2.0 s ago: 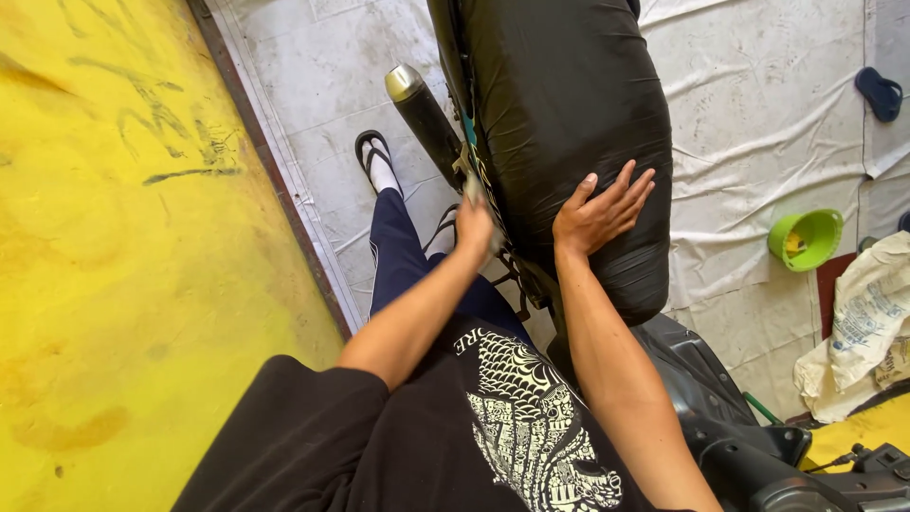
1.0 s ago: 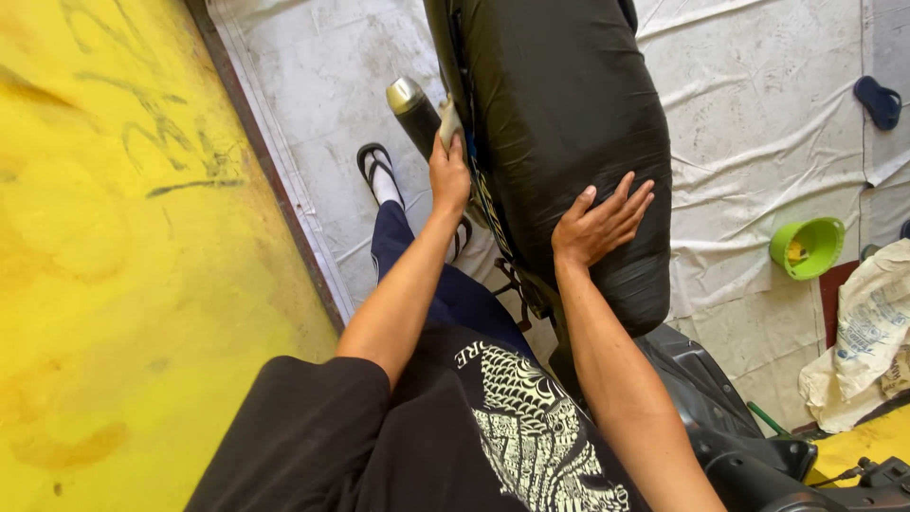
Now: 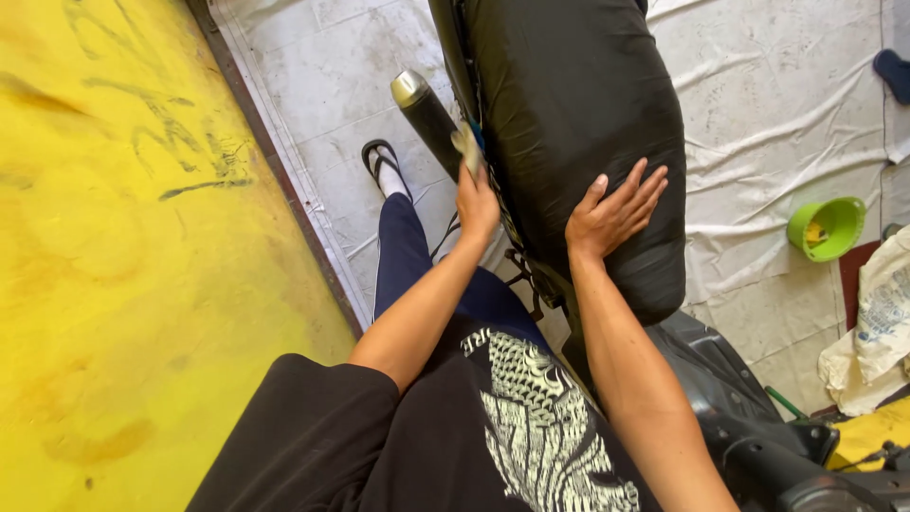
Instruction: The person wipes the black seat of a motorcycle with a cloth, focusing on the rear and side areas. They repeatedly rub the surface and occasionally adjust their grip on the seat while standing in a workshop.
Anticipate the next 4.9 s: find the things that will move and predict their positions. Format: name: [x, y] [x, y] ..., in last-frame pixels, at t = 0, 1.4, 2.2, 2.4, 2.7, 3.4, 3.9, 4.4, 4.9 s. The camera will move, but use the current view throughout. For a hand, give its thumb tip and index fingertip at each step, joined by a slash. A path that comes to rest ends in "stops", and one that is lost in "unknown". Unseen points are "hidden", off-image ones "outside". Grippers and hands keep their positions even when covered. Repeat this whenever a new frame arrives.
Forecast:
beige cloth: [468, 146] [507, 245] [504, 198] [540, 274] [502, 214] [555, 286] [537, 283] [548, 299] [549, 292]
left hand: [484, 164]/[473, 150] [611, 96]/[612, 86] [625, 108]/[617, 105] [621, 107]/[611, 102] [623, 113]/[611, 106] [630, 113]/[617, 106] [625, 114]/[610, 108] [644, 122]/[626, 120] [649, 116]/[627, 117]
right hand: [605, 175]/[643, 160] [519, 262]/[527, 255] [523, 215]/[525, 209] [560, 278]/[554, 276] [533, 224]/[524, 222] [578, 287]/[562, 295] [553, 294]/[555, 293] [557, 309]/[557, 302] [557, 304]/[557, 297]

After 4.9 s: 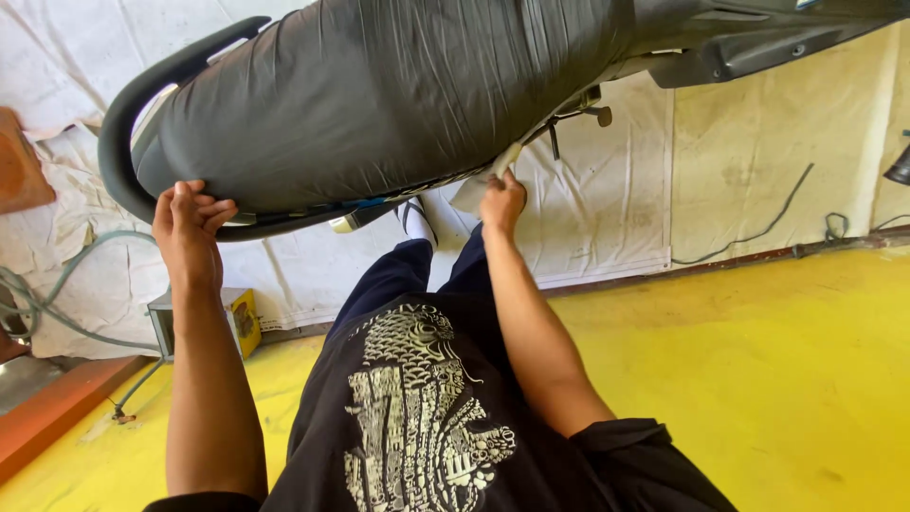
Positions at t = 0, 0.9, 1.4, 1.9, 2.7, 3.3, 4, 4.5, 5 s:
beige cloth: [478, 186] [375, 268] [273, 301] [272, 340] [254, 319] [209, 334] [258, 327] [248, 324] [309, 307]
left hand: [174, 185]/[197, 185] [253, 236]/[274, 236] [244, 285]/[233, 284] [184, 355]/[248, 320] [240, 333]/[258, 304] [191, 350]/[218, 317] [263, 325]/[258, 319] [239, 328]/[230, 320] [313, 311]/[308, 303]
right hand: [494, 179]/[489, 175] [376, 258]/[368, 243] [323, 320]/[325, 301] [288, 279]/[283, 255] [214, 253]/[267, 262] [204, 261]/[260, 268] [210, 250]/[258, 261] [203, 253]/[251, 263] [200, 257]/[248, 268]

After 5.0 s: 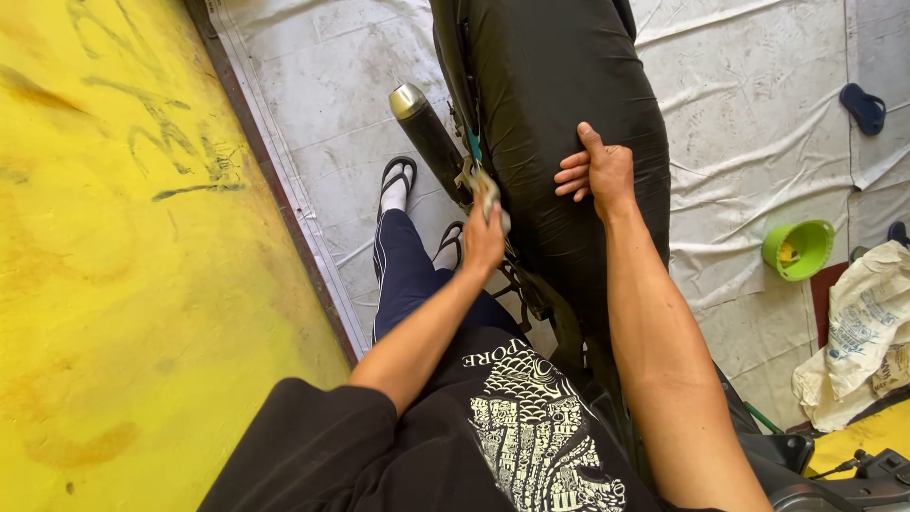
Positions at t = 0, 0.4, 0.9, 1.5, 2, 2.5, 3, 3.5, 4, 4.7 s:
beige cloth: [486, 192] [487, 218] [467, 159] [461, 112] [509, 282] [456, 112] [473, 142] [482, 173] [486, 191] [474, 146]
left hand: [493, 204]/[481, 184] [497, 224]/[499, 228] [468, 160]/[470, 159] [461, 113]/[454, 104] [504, 257]/[502, 268] [468, 129]/[450, 106] [485, 167]/[479, 139] [493, 212]/[484, 168] [494, 230]/[496, 188] [480, 187]/[476, 140]

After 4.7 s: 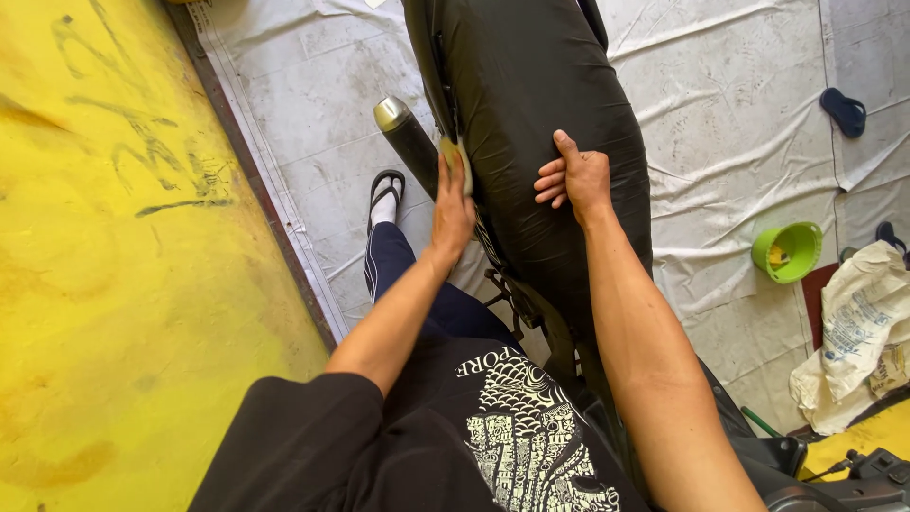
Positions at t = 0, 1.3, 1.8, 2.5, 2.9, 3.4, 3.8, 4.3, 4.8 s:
beige cloth: [455, 156] [451, 162] [447, 145] [439, 146] [478, 257] [453, 191] [448, 184] [477, 257] [438, 151]
left hand: [462, 197]/[456, 151] [458, 195]/[451, 146] [456, 179]/[454, 136] [446, 173]/[420, 137] [485, 255]/[474, 241] [465, 218]/[451, 192] [453, 199]/[449, 180] [485, 259]/[472, 241] [450, 170]/[435, 141]

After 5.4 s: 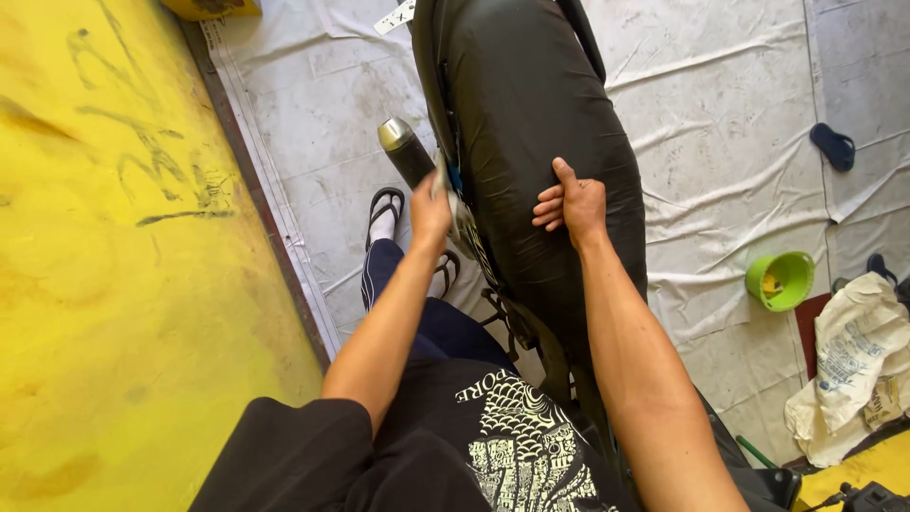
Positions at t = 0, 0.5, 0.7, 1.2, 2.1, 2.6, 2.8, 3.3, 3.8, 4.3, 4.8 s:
beige cloth: [444, 182] [478, 277] [444, 181] [474, 255] [470, 290] [477, 295] [488, 280] [470, 297] [450, 237] [455, 244] [459, 249]
left hand: [441, 187]/[441, 169] [483, 277]/[474, 265] [457, 202]/[444, 175] [485, 265]/[472, 249] [463, 276]/[467, 261] [453, 305]/[462, 249] [468, 245]/[464, 250] [454, 317]/[464, 297] [481, 128]/[503, 81] [488, 128]/[503, 84] [485, 129]/[507, 89]
right hand: [561, 163]/[545, 199] [560, 165]/[544, 202] [560, 166]/[544, 201] [560, 165]/[544, 201] [507, 269]/[512, 255] [509, 278]/[510, 283] [509, 294]/[522, 292] [459, 282]/[478, 267] [457, 233]/[474, 234] [474, 237]/[476, 236] [477, 243]/[480, 240]

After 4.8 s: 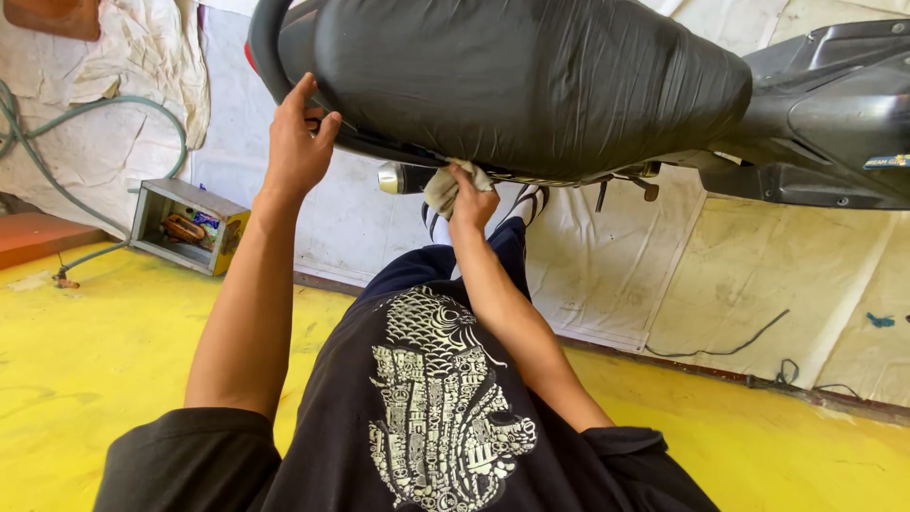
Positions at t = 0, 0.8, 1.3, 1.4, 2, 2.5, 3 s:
beige cloth: [452, 186] [512, 190] [564, 193] [585, 189] [571, 194] [531, 188] [528, 192]
left hand: [332, 117]/[308, 79] [374, 156]/[371, 130] [374, 149]/[377, 130] [374, 146]/[379, 130] [379, 147]/[384, 130] stops
right hand: [456, 168]/[459, 163] [513, 173]/[526, 175] [578, 168]/[587, 178] [597, 166]/[604, 178] [577, 174]/[593, 181] [540, 186]/[548, 184] [547, 197]/[541, 185]

